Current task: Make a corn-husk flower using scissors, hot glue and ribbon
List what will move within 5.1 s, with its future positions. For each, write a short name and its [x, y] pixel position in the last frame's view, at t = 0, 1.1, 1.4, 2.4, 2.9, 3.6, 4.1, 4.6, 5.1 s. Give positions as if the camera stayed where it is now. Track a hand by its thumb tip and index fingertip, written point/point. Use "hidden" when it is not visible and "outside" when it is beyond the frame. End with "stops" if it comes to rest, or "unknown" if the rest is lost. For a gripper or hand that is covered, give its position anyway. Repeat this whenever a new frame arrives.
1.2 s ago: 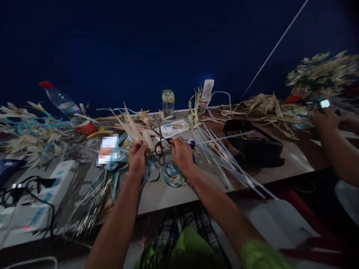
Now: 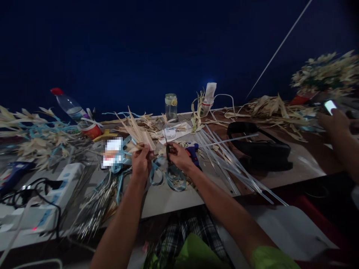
black scissors: [167, 146] [159, 156] [159, 156] [158, 154] [158, 154] [158, 155] [177, 140] [182, 138] [176, 142]
small corn husk piece: [149, 141] [147, 142] [147, 143] [145, 142] [144, 142] [143, 143] [163, 146] [155, 147] [160, 149]
left hand: [151, 144]/[147, 146] [149, 143]/[145, 145] [149, 144]/[144, 145] [150, 144]/[148, 146] [149, 144]/[146, 146] [145, 144]/[141, 145] [165, 150]/[164, 149] [159, 148]/[158, 148] [166, 150]/[164, 151]
right hand: [163, 156]/[163, 146] [157, 167]/[156, 157] [157, 167]/[157, 158] [157, 166]/[157, 160] [157, 165]/[156, 159] [158, 165]/[158, 160] [168, 149]/[173, 141] [172, 145]/[178, 139] [168, 151]/[173, 141]

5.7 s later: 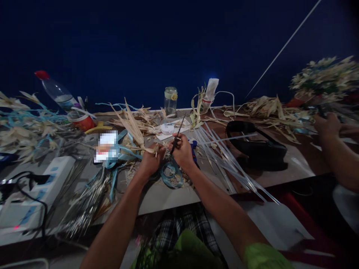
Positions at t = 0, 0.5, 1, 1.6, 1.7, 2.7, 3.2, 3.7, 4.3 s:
black scissors: [177, 137] [180, 136] [167, 144] [163, 146] [162, 146] [162, 146] [159, 151] [160, 155] [164, 149]
small corn husk piece: [159, 148] [164, 148] [157, 146] [156, 144] [156, 144] [151, 141] [129, 145] [125, 147] hidden
left hand: [165, 149]/[164, 152] [164, 147]/[162, 152] [154, 141]/[150, 145] [157, 143]/[155, 145] [158, 143]/[155, 145] [153, 141]/[149, 144] [139, 136]/[137, 141] [133, 137]/[132, 138] unknown
right hand: [168, 145]/[174, 136] [169, 143]/[176, 135] [160, 153]/[164, 142] [157, 156]/[159, 148] [156, 156]/[159, 147] [158, 156]/[159, 149] [156, 159]/[158, 154] [157, 164]/[159, 158] [162, 155]/[163, 148]

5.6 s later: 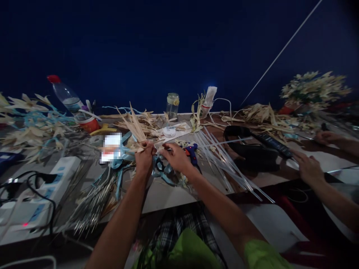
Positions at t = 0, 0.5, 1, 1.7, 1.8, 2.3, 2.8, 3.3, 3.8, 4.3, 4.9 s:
small corn husk piece: [141, 148] [164, 145] [166, 146] [169, 144] [169, 142] [169, 146] [171, 148] [169, 146] stops
left hand: [153, 141]/[150, 145] [164, 148]/[162, 145] [166, 151]/[167, 154] [166, 148]/[166, 148] [165, 148]/[164, 148] [167, 149]/[164, 148] [168, 149]/[166, 146] [167, 148]/[165, 147] [170, 149]/[173, 153] [170, 148]/[168, 155] [167, 149]/[168, 148]
right hand: [161, 151]/[161, 147] [172, 138]/[172, 143] [166, 148]/[162, 149] [176, 140]/[173, 143] [178, 138]/[176, 142] [177, 140]/[179, 146] [177, 140]/[178, 146] [174, 141]/[175, 147] [175, 140]/[176, 146] [177, 139]/[179, 145] [180, 137]/[182, 145]

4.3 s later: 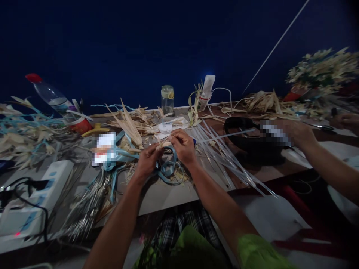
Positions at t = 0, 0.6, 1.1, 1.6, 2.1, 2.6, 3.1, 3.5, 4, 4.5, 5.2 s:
small corn husk piece: [165, 144] [163, 143] [165, 144] [165, 146] [165, 146] [165, 146] [167, 148] [164, 145] [165, 149] [169, 154] [161, 145]
blue hot glue gun: [194, 142] [194, 142] [194, 142] [194, 142] [194, 142] [194, 142] [194, 142] [194, 142] [194, 142] [194, 142] [189, 149]
left hand: [164, 147]/[163, 154] [161, 148]/[163, 146] [163, 151]/[163, 141] [163, 152]/[166, 148] [164, 152]/[166, 149] [163, 151]/[165, 150] [165, 154]/[164, 154] [162, 151]/[163, 152] [163, 154]/[164, 155] [166, 158]/[166, 160] [161, 152]/[161, 153]
right hand: [171, 137]/[173, 143] [173, 135]/[176, 143] [172, 137]/[174, 143] [170, 139]/[173, 145] [169, 140]/[172, 146] [168, 141]/[171, 147] [168, 141]/[171, 145] [167, 140]/[167, 144] [166, 141]/[169, 145] [167, 145]/[172, 150] [190, 148]/[189, 147]

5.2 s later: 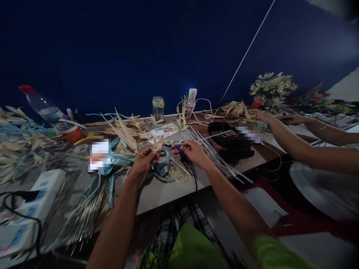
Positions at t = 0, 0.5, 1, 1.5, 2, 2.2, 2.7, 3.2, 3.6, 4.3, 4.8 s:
blue hot glue gun: [181, 149] [181, 149] [183, 143] [186, 138] [184, 134] [185, 137] [186, 139] [185, 141] stops
right hand: [182, 148]/[181, 148] [180, 154]/[185, 155] [183, 147]/[187, 149] [186, 139]/[180, 138] [181, 137]/[176, 136] [183, 139]/[178, 140] [183, 146]/[180, 148] [180, 148]/[180, 152] stops

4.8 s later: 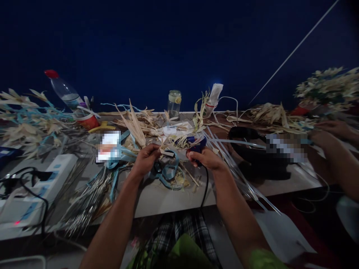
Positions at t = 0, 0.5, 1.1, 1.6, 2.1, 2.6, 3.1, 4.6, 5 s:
small corn husk piece: [163, 146] [163, 146] [161, 143] [163, 146] [165, 148] [166, 148] [170, 151] [169, 152] [167, 147]
blue hot glue gun: [197, 146] [196, 146] [199, 144] [191, 147] [187, 154] [182, 157] stops
left hand: [162, 151]/[161, 152] [161, 151]/[160, 152] [160, 149]/[159, 151] [162, 152]/[162, 154] [162, 153]/[163, 156] [163, 155]/[164, 157] [168, 156]/[170, 157] [168, 156]/[166, 157] [164, 152]/[163, 155]
right hand: [188, 154]/[192, 160] [188, 154]/[192, 161] [195, 150]/[188, 152] [189, 141]/[186, 149] [186, 145]/[189, 152] [170, 142]/[168, 146] [174, 141]/[173, 147] [171, 143]/[171, 153] [172, 142]/[170, 147]

